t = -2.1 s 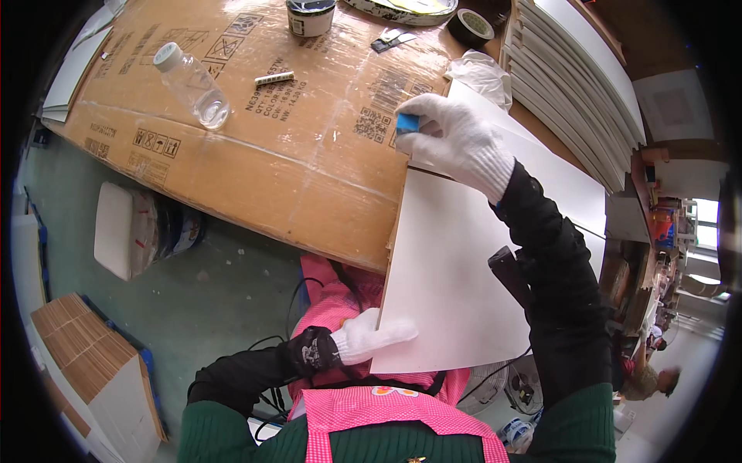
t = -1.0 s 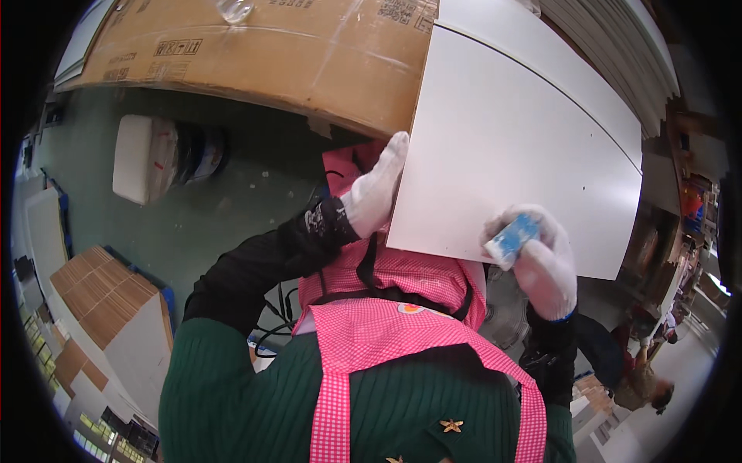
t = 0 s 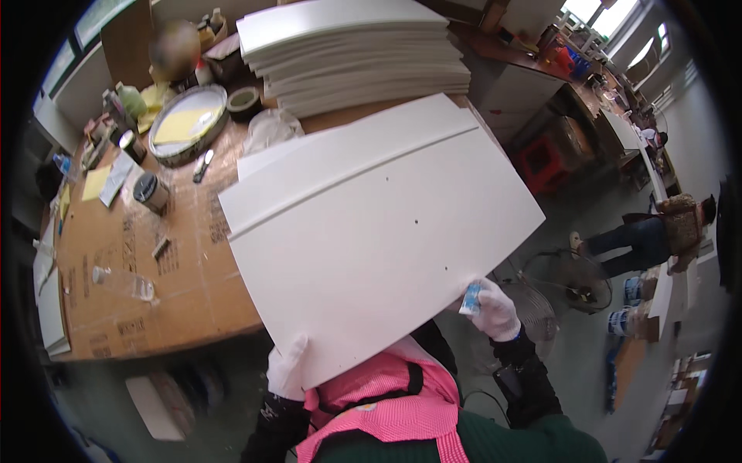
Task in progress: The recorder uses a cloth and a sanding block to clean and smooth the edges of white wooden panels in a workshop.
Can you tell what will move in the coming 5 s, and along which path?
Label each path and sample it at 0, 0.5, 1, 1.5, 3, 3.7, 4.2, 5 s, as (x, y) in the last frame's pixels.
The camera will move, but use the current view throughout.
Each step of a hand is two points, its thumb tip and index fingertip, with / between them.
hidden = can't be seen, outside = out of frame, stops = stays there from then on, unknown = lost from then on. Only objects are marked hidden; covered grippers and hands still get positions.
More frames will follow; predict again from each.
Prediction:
small blue and white sanding block: (471, 299) (474, 281) (480, 285) (520, 225) (427, 171) (429, 167) (499, 150) (541, 238)
white grooved wooden panel: (383, 237) (390, 237) (403, 242) (504, 191) (341, 8) (350, 14) stops
white grooved wooden panel: (267, 160) (267, 160) (267, 160) (267, 160) (267, 160) (267, 160) (373, 188) (336, 252)
left hand: (303, 337)/(305, 325) (322, 354)/(322, 340) (320, 372)/(324, 350) (182, 295)/(238, 292) (317, 15)/(319, 19) (346, 67)/(341, 87) (232, 305)/(226, 297) (195, 272)/(197, 282)
right hand: (483, 295)/(470, 288) (488, 277)/(477, 270) (490, 280)/(479, 273) (540, 232)/(524, 210) (444, 170)/(428, 162) (441, 167)/(425, 160) (498, 143)/(499, 145) (544, 228)/(529, 227)

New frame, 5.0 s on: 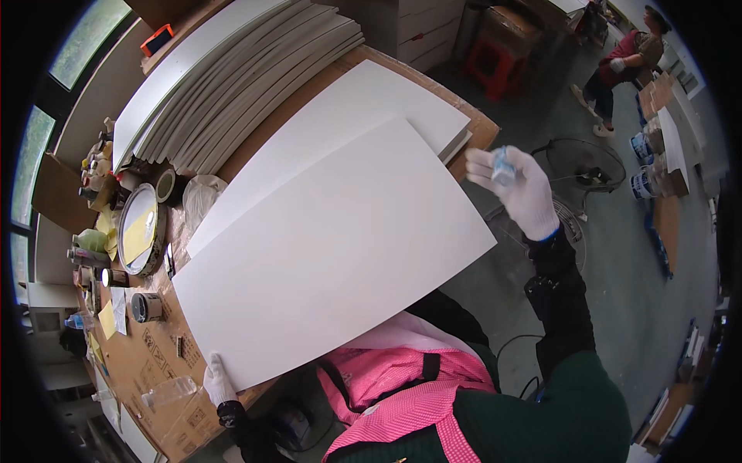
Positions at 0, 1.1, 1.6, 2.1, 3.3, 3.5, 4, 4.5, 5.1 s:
small blue and white sanding block: (503, 167) (393, 87) (357, 122) (373, 115) (208, 229) (175, 267) (202, 244) (200, 257) (209, 273)
white grooved wooden panel: (330, 255) (333, 262) (335, 274) (345, 275) (274, 292) (248, 310) (240, 311) (255, 309) (242, 313)
left hand: (212, 354)/(221, 358) (207, 357)/(219, 366) (204, 358)/(219, 363) (203, 359)/(219, 364) (217, 357)/(220, 355) (220, 356)/(221, 357) (219, 358)/(214, 356) (228, 378)/(249, 362) (238, 383)/(262, 374)
right hand: (501, 154)/(482, 161) (393, 82)/(388, 77) (358, 133)/(358, 118) (376, 123)/(377, 110) (210, 237)/(209, 223) (176, 275)/(174, 262) (194, 233)/(190, 240) (190, 251)/(191, 256) (203, 278)/(206, 267)

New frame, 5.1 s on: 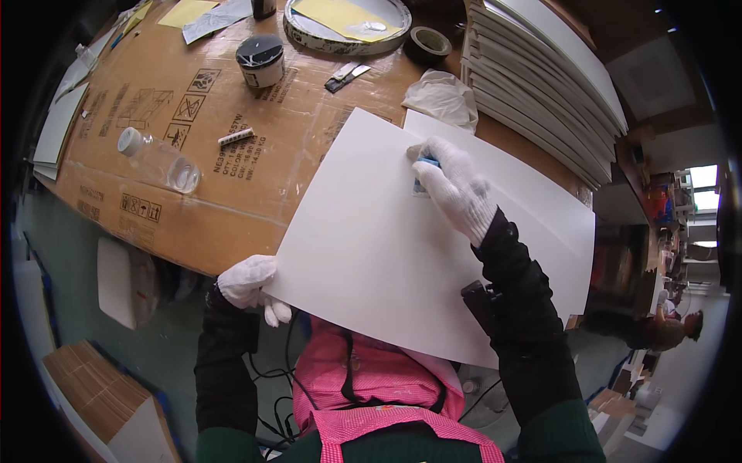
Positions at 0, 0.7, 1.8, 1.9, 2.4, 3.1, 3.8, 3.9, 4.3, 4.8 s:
small blue and white sanding block: (424, 174) (428, 180) (428, 172) (426, 165) (427, 189) (422, 191) (515, 318) (579, 343) (417, 324) (584, 350)
white grooved wooden panel: (412, 249) (409, 244) (410, 243) (410, 243) (407, 247) (406, 246) (432, 259) (445, 265) (434, 266) (430, 258)
right hand: (422, 171)/(419, 160) (423, 180)/(419, 162) (421, 172)/(420, 164) (421, 167)/(420, 159) (432, 179)/(423, 169) (411, 201)/(399, 196) (532, 319)/(519, 297) (584, 346)/(582, 335) (442, 309)/(434, 298) (590, 347)/(585, 338)

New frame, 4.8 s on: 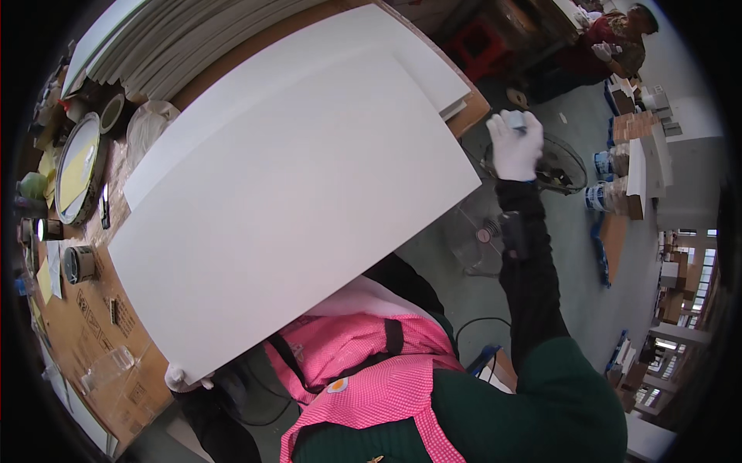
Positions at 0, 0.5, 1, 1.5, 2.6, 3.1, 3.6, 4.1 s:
small blue and white sanding block: (515, 122) (463, 153) (471, 87) hidden (452, 60) (546, 124) (400, 169) (386, 194)
white grooved wooden panel: (290, 208) (288, 211) (283, 183) (199, 72) (274, 204) (281, 202) (277, 202) (284, 201)
left hand: (178, 375)/(194, 348) (143, 337)/(140, 308) (102, 297)/(112, 287) (54, 306)/(62, 323) (125, 366)/(131, 347) (169, 364)/(179, 352) (180, 363)/(192, 350) (179, 360)/(193, 346)
right hand: (518, 111)/(501, 108) (469, 141)/(460, 131) (470, 74)/(461, 73) outside (446, 55)/(426, 59) (547, 120)/(539, 113) (415, 155)/(379, 153) (412, 162)/(383, 167)

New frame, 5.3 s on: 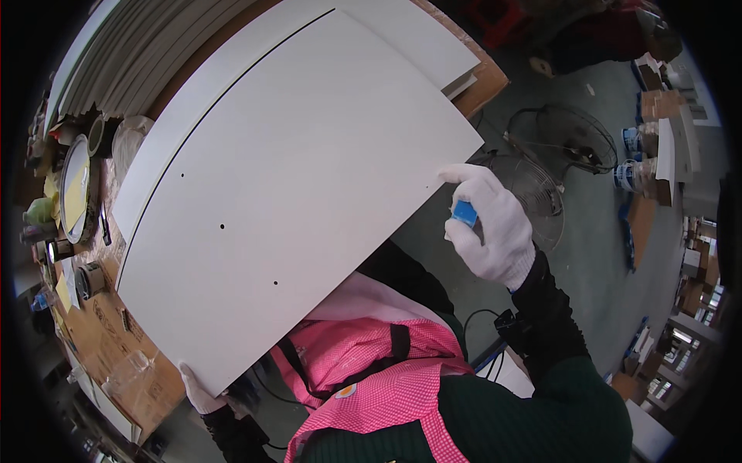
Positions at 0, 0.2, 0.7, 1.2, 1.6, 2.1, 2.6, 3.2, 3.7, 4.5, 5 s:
small blue and white sanding block: (464, 213) (455, 226) (461, 211) (454, 220) (456, 217) (459, 216) (444, 241) (496, 132) (500, 133) (512, 104) outside
left hand: (178, 364)/(188, 352) (178, 364)/(186, 352) (178, 365)/(187, 351) (177, 365)/(185, 350) (176, 365)/(185, 351) (179, 367)/(185, 351) (178, 367)/(186, 351) (180, 367)/(188, 353) (174, 364)/(183, 351) (187, 361)/(201, 347) (210, 357)/(220, 341)
right hand: (454, 222)/(459, 194) (451, 229)/(454, 201) (454, 219)/(451, 193) (452, 226)/(449, 199) (449, 221)/(448, 192) (455, 226)/(455, 201) (447, 238)/(444, 224) (506, 130)/(502, 116) (504, 127)/(501, 115) (531, 84)/(504, 80) outside

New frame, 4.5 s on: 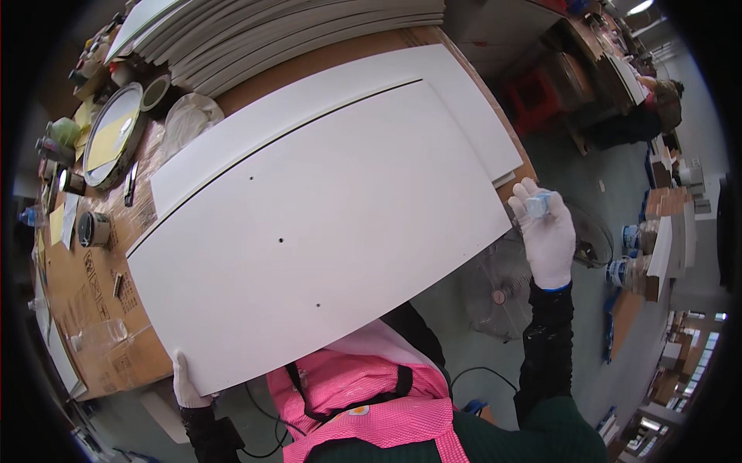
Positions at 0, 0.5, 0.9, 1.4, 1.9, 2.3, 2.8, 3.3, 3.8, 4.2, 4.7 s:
small blue and white sanding block: (538, 205) (415, 39) (201, 180) (504, 56) (183, 204) (140, 354) (127, 252) (122, 224) (154, 221) (362, 61) (418, 84)
white grooved wooden panel: (319, 231) (314, 226) (318, 244) (327, 233) (288, 251) (271, 237) (226, 265) (218, 267) (259, 255) (299, 243) (273, 254)
left hand: (176, 353)/(192, 344) (205, 357)/(216, 344) (210, 364)/(216, 353) (217, 368)/(221, 358) (230, 361)/(240, 350) (236, 356)/(250, 351) (199, 334)/(212, 321) (199, 335)/(213, 327) (201, 337)/(210, 326) (198, 339)/(208, 330) (188, 341)/(201, 331)
right hand: (557, 191)/(537, 184) (437, 24)/(431, 27) (224, 182)/(204, 192) (509, 42)/(497, 44) (181, 207)/(177, 195) (138, 336)/(129, 328) (129, 261)/(128, 244) (125, 242)/(122, 223) (154, 227)/(156, 212) (353, 70)/(367, 57) (433, 71)/(414, 80)

